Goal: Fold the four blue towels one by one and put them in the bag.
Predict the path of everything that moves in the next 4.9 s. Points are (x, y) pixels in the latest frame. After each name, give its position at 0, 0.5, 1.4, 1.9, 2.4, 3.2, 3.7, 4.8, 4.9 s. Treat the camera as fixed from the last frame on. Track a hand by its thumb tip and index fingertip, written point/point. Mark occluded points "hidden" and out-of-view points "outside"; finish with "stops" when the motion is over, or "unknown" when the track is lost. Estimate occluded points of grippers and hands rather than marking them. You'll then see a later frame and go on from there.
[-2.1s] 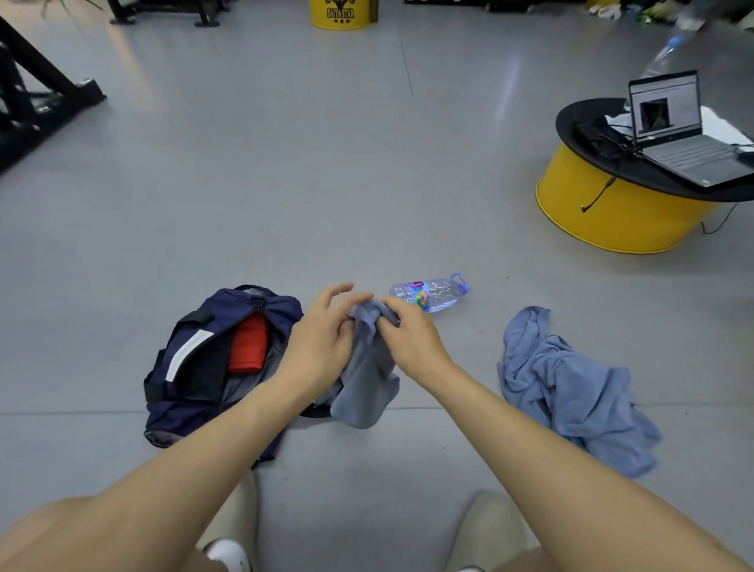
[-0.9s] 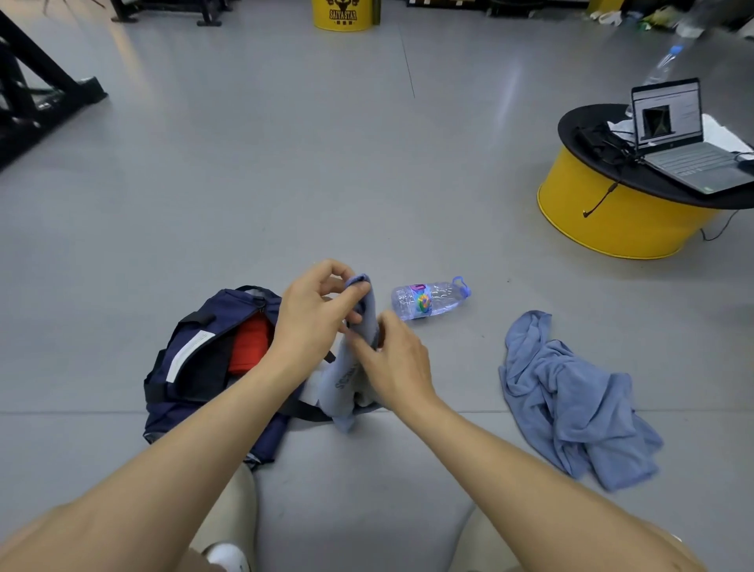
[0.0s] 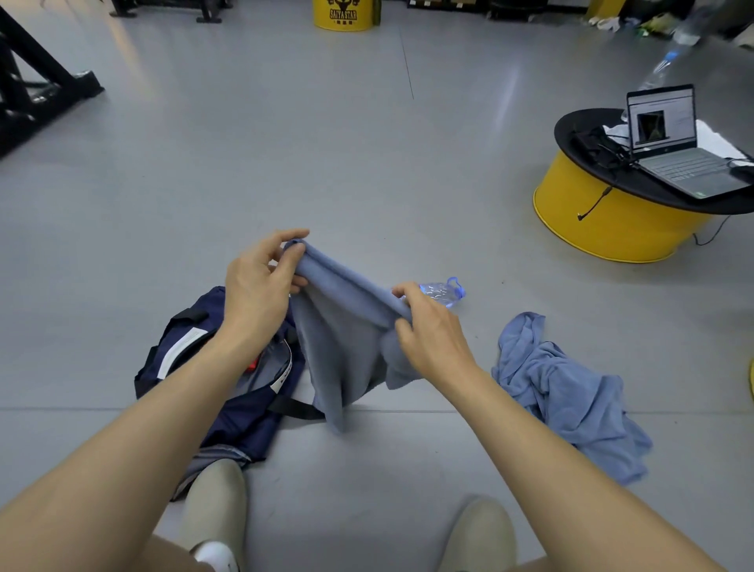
blue towel: (349, 328) (364, 322) (409, 238) (393, 390) (388, 412) (379, 410) (379, 402) (380, 415) (380, 418)
left hand: (296, 243)/(309, 231) (303, 244)/(307, 253) (305, 178)/(309, 186) (338, 449)/(331, 458) (353, 473)/(346, 482) (334, 372)/(335, 353) (362, 336)/(361, 317) (324, 568)/(332, 530) (314, 569)/(321, 542)
right hand: (410, 319)/(394, 301) (468, 298)/(459, 292) (520, 217)/(512, 215) (444, 464)/(437, 462) (400, 483)/(401, 484) (400, 369)/(402, 352) (418, 339)/(418, 327) (423, 567)/(406, 508) (422, 558)/(403, 507)

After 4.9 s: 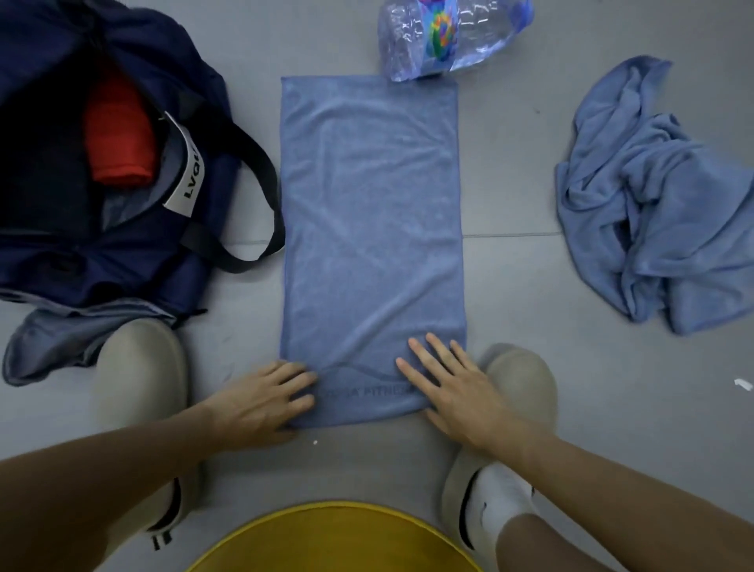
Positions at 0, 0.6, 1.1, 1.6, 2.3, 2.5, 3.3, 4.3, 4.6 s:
blue towel: (373, 248) (374, 219) (374, 197) (373, 179) (372, 162) (377, 179) (374, 227) stops
left hand: (293, 435)/(299, 404) (296, 323)/(298, 313) (299, 194)/(311, 198) (284, 142)/(296, 150) (331, 231)/(336, 193) (324, 257)/(322, 216) (313, 307)/(314, 286) (294, 294)/(295, 287) (297, 286)/(296, 286)
right hand: (431, 414)/(407, 360) (421, 377)/(400, 337) (470, 231)/(457, 221) (464, 176)/(461, 182) (405, 249)/(409, 211) (424, 270)/(422, 231) (437, 314)/(424, 292) (433, 306)/(425, 291) (433, 304)/(424, 291)

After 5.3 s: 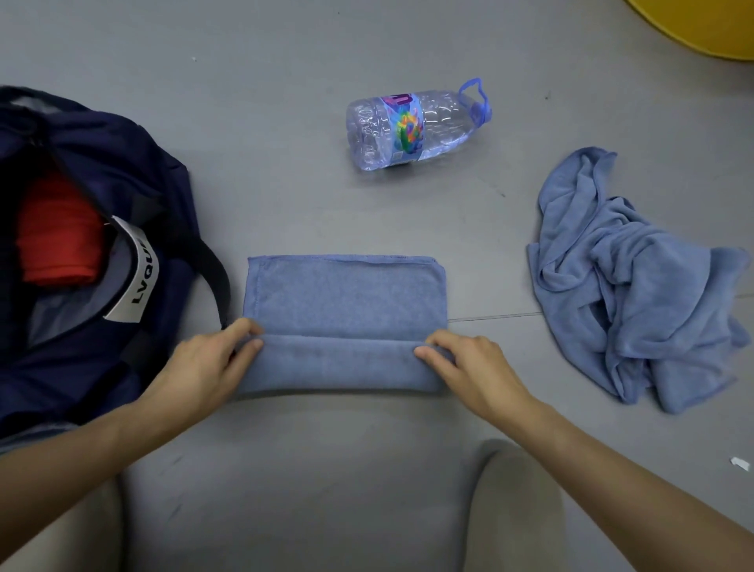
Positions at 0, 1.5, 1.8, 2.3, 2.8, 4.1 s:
blue towel: (345, 323) (350, 289) (340, 287) (335, 287) (337, 281) (334, 306)
left hand: (257, 342)/(257, 345) (324, 283)/(333, 240) (308, 383)/(334, 356) (301, 357)/(317, 334) (326, 392)/(321, 353) (319, 339)/(305, 346)
right hand: (420, 347)/(435, 361) (377, 380)/(366, 340) (355, 395)/(339, 348) (368, 393)/(353, 360) (359, 354)/(354, 349) (360, 366)/(351, 337)

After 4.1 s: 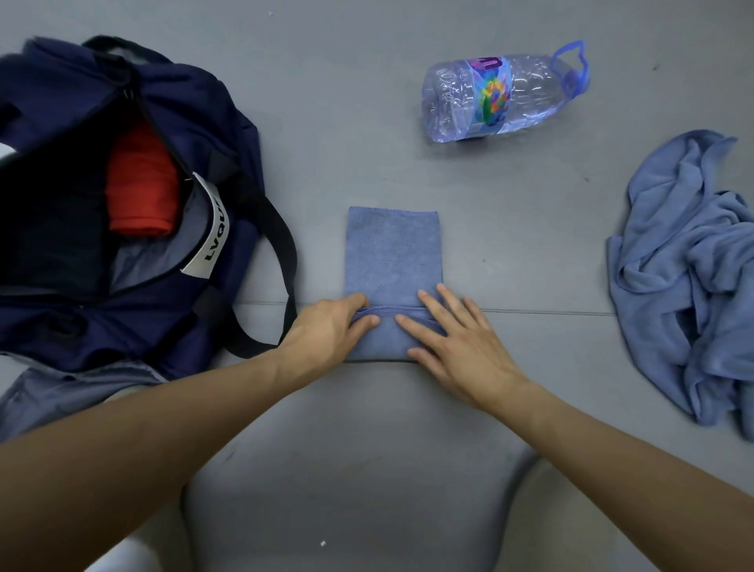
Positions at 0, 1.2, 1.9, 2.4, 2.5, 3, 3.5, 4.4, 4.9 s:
blue towel: (392, 283) (394, 279) (384, 292) (390, 292) (387, 300) (377, 306) (373, 310) (134, 206) (146, 182)
left hand: (375, 315)/(360, 320) (358, 319)/(362, 307) (362, 307)/(354, 291) (355, 328)/(371, 297) (357, 319)/(366, 289) (363, 282)/(344, 267) (361, 305)/(360, 257) (136, 222)/(123, 167) (148, 200)/(135, 139)
right hand: (414, 347)/(406, 316) (411, 345)/(407, 305) (413, 355)/(404, 294) (414, 338)/(404, 307) (402, 339)/(396, 304) (397, 310)/(368, 274) (381, 314)/(371, 269) (175, 216)/(166, 185) (106, 199)/(116, 131)

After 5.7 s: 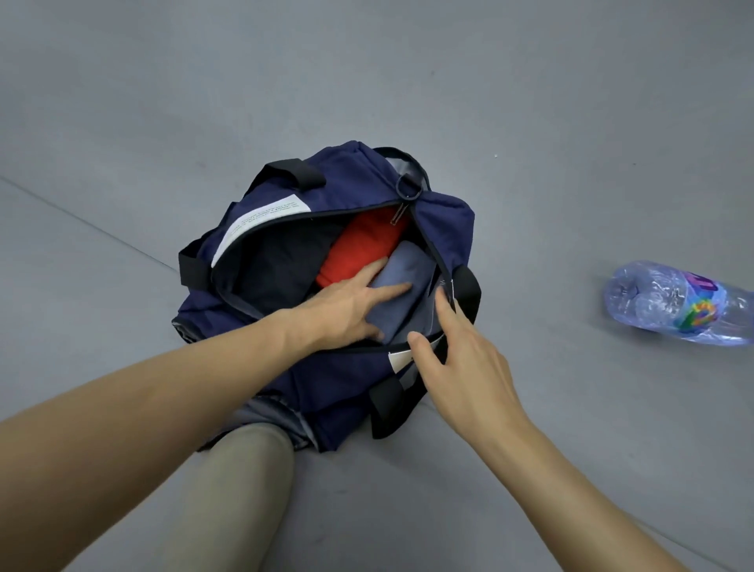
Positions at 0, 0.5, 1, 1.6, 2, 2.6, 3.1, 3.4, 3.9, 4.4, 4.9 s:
blue towel: hidden hidden hidden outside outside (707, 449) (673, 451) (703, 455) (697, 455) (725, 457) outside
left hand: (379, 332)/(407, 280) (389, 303)/(411, 259) (510, 338)/(532, 283) (667, 529)/(650, 498) (669, 505)/(675, 509) (692, 509)/(659, 472) (651, 418)/(650, 409) (691, 519)/(666, 454) (650, 437)/(652, 444) (676, 464)/(666, 456) outside
right hand: (416, 332)/(438, 276) (412, 348)/(433, 291) (599, 440)/(595, 379) outside outside (723, 442)/(734, 457) (646, 490)/(680, 471) (700, 465)/(698, 456) (691, 472)/(681, 458) (709, 481)/(688, 448) outside

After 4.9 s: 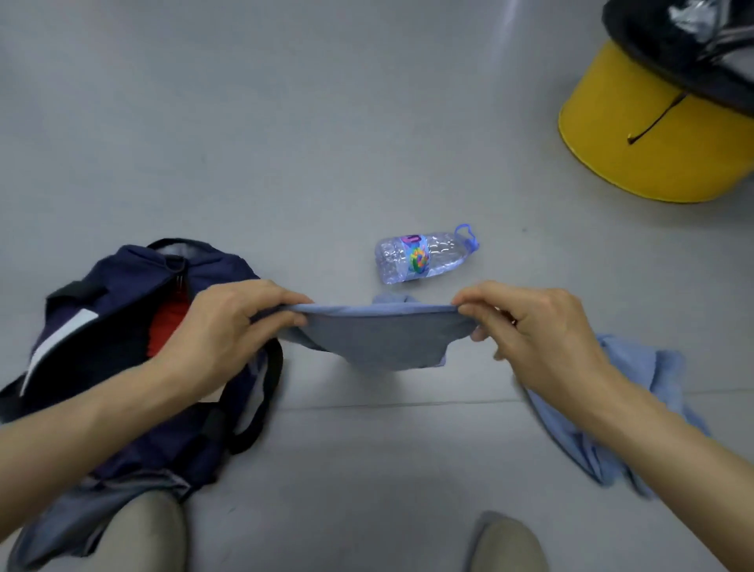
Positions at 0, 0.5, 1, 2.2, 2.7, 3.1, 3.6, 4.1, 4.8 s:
blue towel: (379, 333) (364, 307) (382, 117) (345, 436) (345, 378) (345, 362) (369, 382) (371, 406) (372, 406)
left hand: (300, 311)/(312, 306) (205, 187)/(233, 194) outside (237, 557)/(236, 559) (271, 334)/(277, 337) (272, 307)/(275, 289) (338, 436)/(340, 409) (323, 381)/(331, 361) (317, 343)/(317, 342)
right hand: (470, 305)/(459, 292) (517, 217)/(489, 196) outside (428, 563)/(422, 568) (411, 340)/(407, 340) (390, 307)/(392, 287) (415, 485)/(411, 432) (426, 381)/(424, 376) (437, 347)/(437, 345)

